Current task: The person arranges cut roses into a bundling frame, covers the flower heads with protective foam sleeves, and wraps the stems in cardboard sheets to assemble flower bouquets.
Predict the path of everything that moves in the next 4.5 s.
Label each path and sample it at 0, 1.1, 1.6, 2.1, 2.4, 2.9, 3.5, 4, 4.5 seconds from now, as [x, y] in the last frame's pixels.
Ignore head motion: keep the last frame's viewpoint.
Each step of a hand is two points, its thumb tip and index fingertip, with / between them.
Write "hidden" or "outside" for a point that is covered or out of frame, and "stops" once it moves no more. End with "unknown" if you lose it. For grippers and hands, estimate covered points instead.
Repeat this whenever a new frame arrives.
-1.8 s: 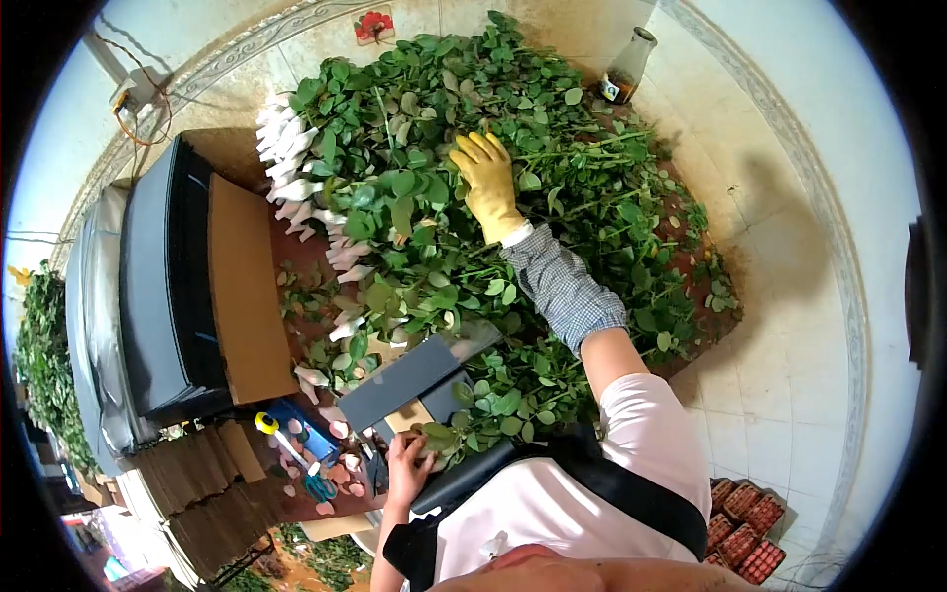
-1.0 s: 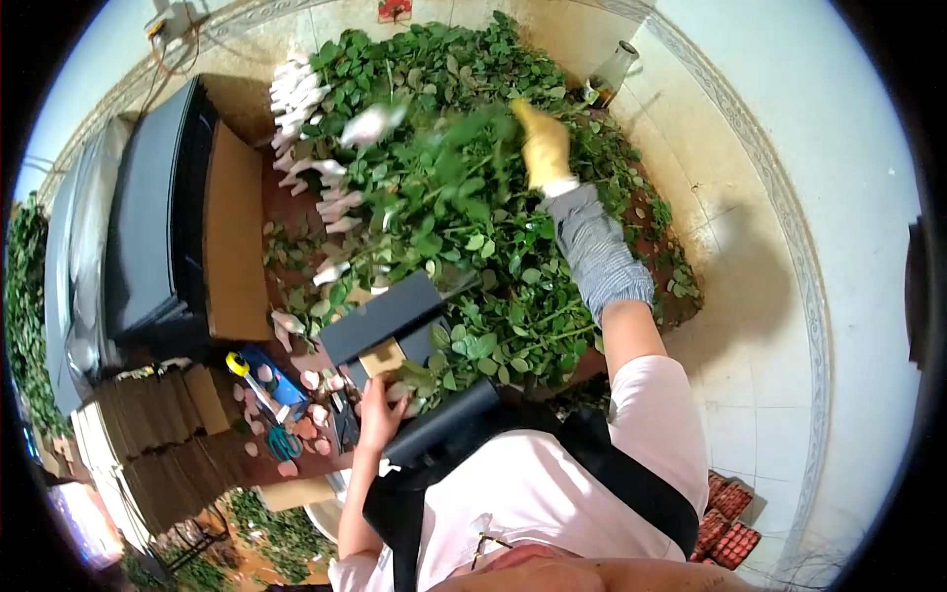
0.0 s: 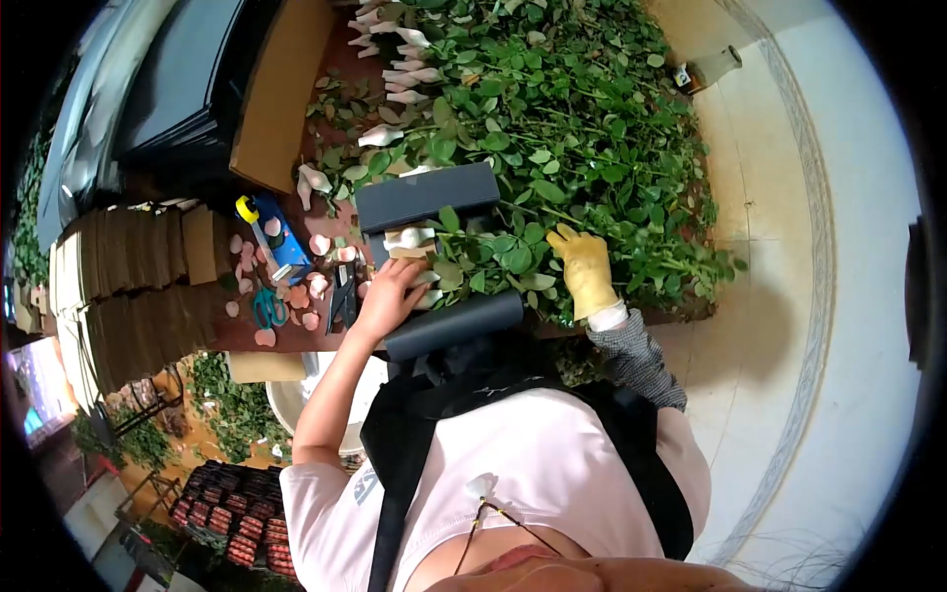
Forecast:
leafy rose with white foam sleeve: hidden [546, 212] [507, 242] [496, 237] [496, 237] hidden hidden hidden hidden
leafy rose with white foam sleeve: hidden hidden hidden hidden [525, 77] [551, 77] [604, 121] [559, 124] [573, 145]
left hand: [428, 288]/[425, 267] [424, 285]/[417, 246] stops
right hand: [568, 248]/[552, 234] [604, 222]/[598, 204] [551, 253]/[541, 246] [557, 204]/[546, 186] [536, 78]/[535, 67] [614, 94]/[595, 80] [647, 154]/[646, 133] [611, 141]/[605, 130] [608, 160]/[606, 131]

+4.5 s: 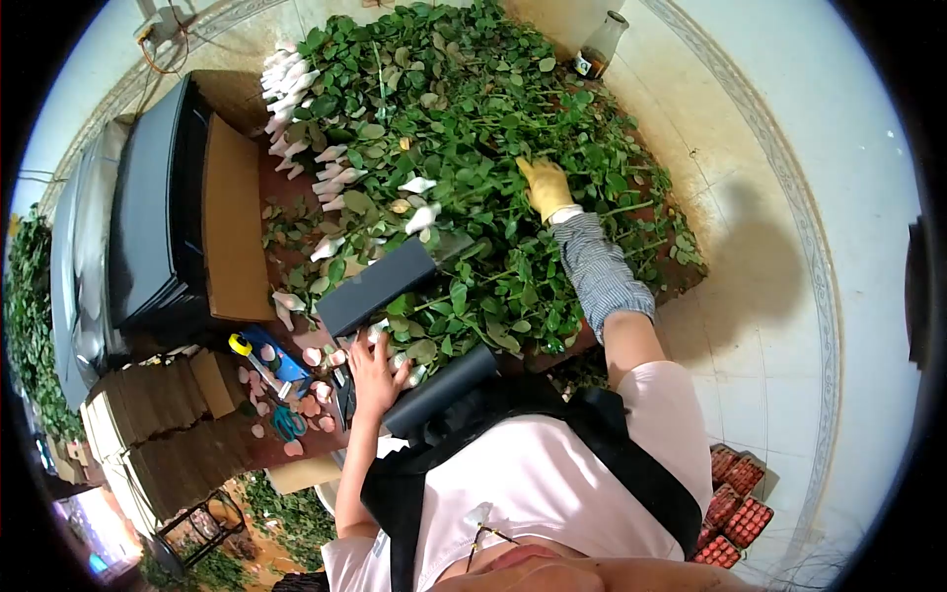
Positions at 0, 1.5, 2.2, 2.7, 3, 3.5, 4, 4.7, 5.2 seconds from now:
leafy rose stem: hidden [564, 211] [606, 263] hidden hidden hidden hidden hidden hidden
leafy rose with white foam sleeve: hidden hidden hidden hidden [428, 140] [426, 142] [407, 128] [431, 106] [435, 116]
leafy rose with white foam sleeve: hidden hidden hidden hidden hidden hidden hidden [410, 145] [429, 141]
right hand: [533, 184]/[519, 158] [575, 229]/[576, 210] [511, 279]/[514, 273] [467, 124]/[459, 110] [452, 133]/[444, 129] [456, 123]/[448, 119] [446, 114]/[429, 100] [468, 101]/[463, 77] [442, 141]/[445, 119]

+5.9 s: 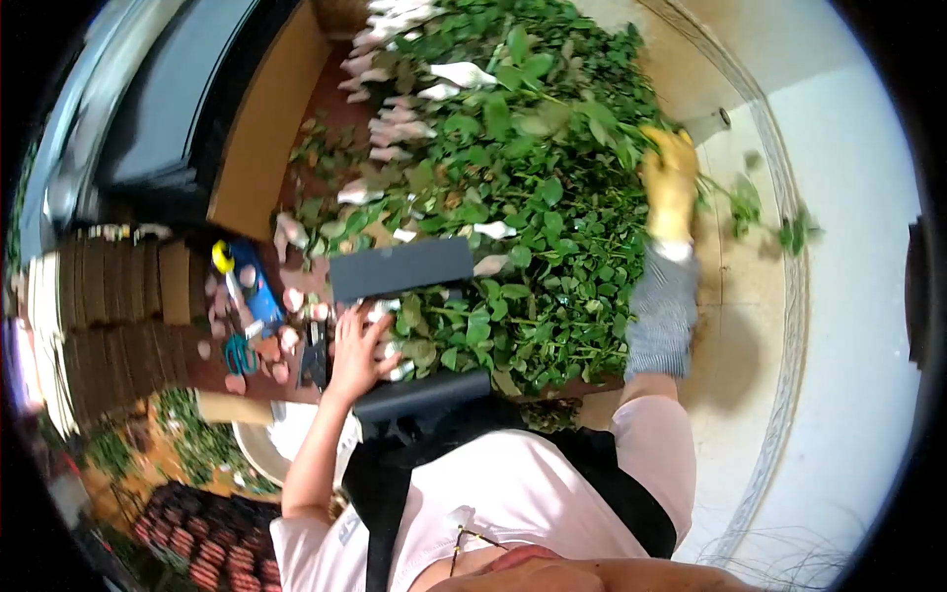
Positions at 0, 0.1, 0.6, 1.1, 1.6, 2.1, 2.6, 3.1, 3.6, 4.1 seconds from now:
leafy rose with white foam sleeve: [584, 118] [571, 162] [488, 297] [437, 308] hidden hidden hidden hidden hidden hidden
white foam sleeves: hidden hidden [389, 357] [385, 352] [364, 355] [337, 342] [366, 337] [369, 315] [315, 357] [315, 385]
left hand: [392, 356]/[386, 318] [395, 355]/[385, 316] [397, 356]/[386, 324] [381, 373]/[380, 369] [337, 352]/[333, 359] [310, 345]/[317, 355] [357, 337]/[355, 340] [366, 323]/[362, 321] [309, 342]/[310, 341] [314, 391]/[311, 389]
right hand: [655, 149]/[648, 128] [652, 192]/[644, 173] [525, 324]/[517, 310] [413, 376]/[420, 364] [400, 363]/[407, 353] [414, 337]/[417, 343] [411, 325]/[418, 323] [421, 317]/[420, 312] [413, 314]/[412, 293] [418, 301]/[419, 297]

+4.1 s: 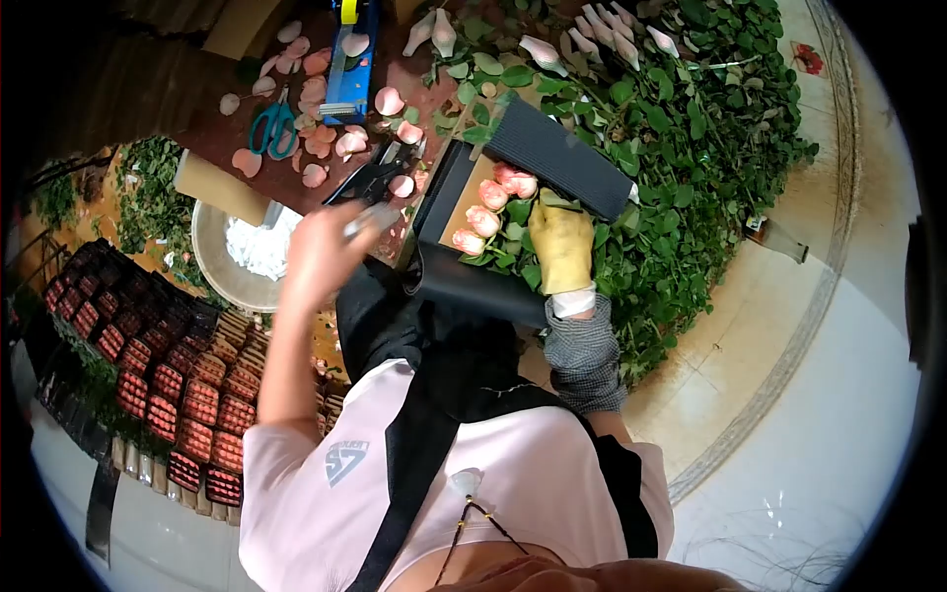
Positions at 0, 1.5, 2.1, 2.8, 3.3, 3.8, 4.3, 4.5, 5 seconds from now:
black corrugated wrapping sheet: [482, 278] [482, 278] [482, 278] [482, 278] [495, 301] [556, 285] [502, 228] [503, 226] [490, 243]
small brown cardboard strip: [241, 25] [241, 25] [241, 25] [241, 25] [241, 25] [241, 25] [241, 25] [260, 0] [457, 214]
left hand: [373, 228]/[365, 221] [481, 251]/[475, 247] [473, 207]/[467, 184] [487, 199]/[479, 179] [475, 190]/[467, 162] [441, 160]/[453, 154] [261, 24]/[245, 11] [269, 18]/[243, 4] [471, 200]/[472, 201]
right hand: [541, 202]/[542, 198] [501, 224]/[498, 209] [504, 222]/[507, 206] [513, 207]/[522, 184] [535, 362]/[515, 329] [591, 425]/[605, 346] [492, 250]/[517, 184] [493, 247]/[520, 184] [497, 243]/[512, 200]

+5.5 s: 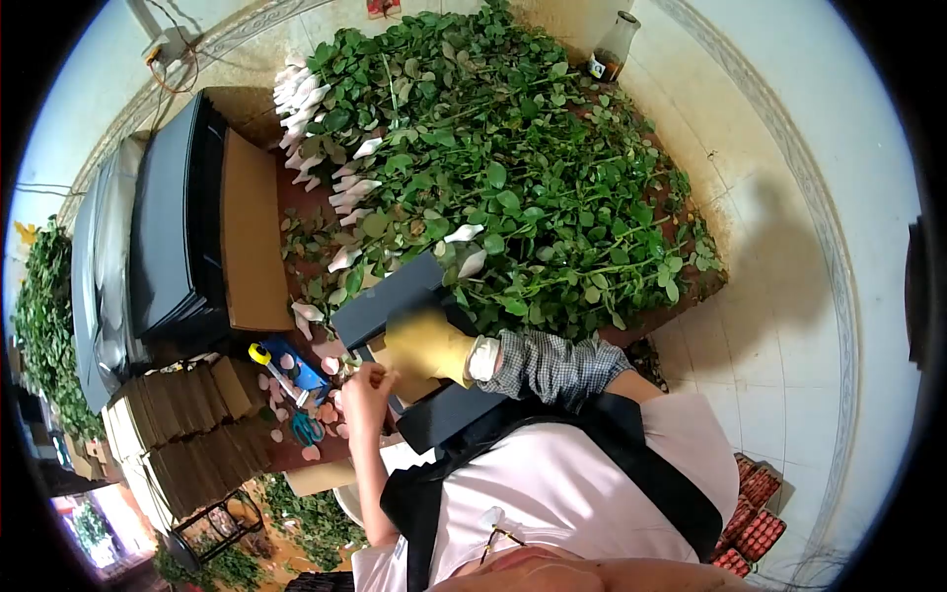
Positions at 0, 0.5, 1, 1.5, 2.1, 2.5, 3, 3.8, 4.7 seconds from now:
small brown cardboard strip: [405, 377] [401, 357] [393, 344] stops
leafy rose with white foam sleeve: hidden [432, 190] [405, 215] [500, 341] [490, 354] [490, 354] hidden hidden hidden
leafy rose with white foam sleeve: hidden hidden hidden hidden [430, 117] [414, 182] [493, 337] [481, 341] hidden
leafy rose with white foam sleeve: hidden hidden hidden hidden hidden hidden hidden [409, 111] [485, 334]
left hand: [405, 375]/[387, 371] [444, 404]/[422, 380] [445, 398]/[418, 373] [427, 396]/[425, 377] [435, 393]/[424, 379] [429, 388]/[416, 369] [426, 396]/[414, 362] [417, 383]/[409, 363] [420, 382]/[411, 364]
right hand: [413, 368]/[392, 340] [444, 208]/[430, 191] [474, 188]/[465, 182] [561, 317]/[541, 305] [458, 110]/[451, 100] [481, 160]/[466, 164] [532, 327]/[525, 321] [440, 106]/[429, 103] [539, 294]/[524, 285]

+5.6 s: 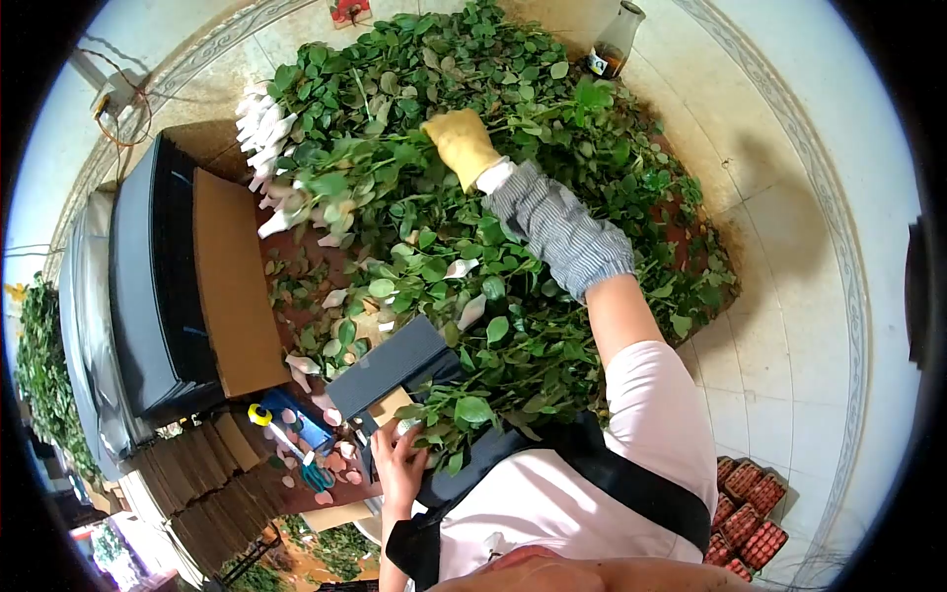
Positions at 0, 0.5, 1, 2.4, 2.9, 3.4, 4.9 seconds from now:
leafy rose with white foam sleeve: [392, 155] [420, 213] [406, 257] hidden hidden hidden hidden
leafy rose with white foam sleeve: hidden hidden [411, 201] [491, 379] stops
leafy rose with white foam sleeve: hidden hidden hidden hidden [362, 174] [478, 271] [461, 277]
right hand: [443, 133]/[438, 131] [454, 172]/[449, 169] [424, 214]/[409, 210] [490, 291]/[471, 250] [411, 165]/[392, 161] [529, 266]/[514, 247] [460, 185]/[456, 174]

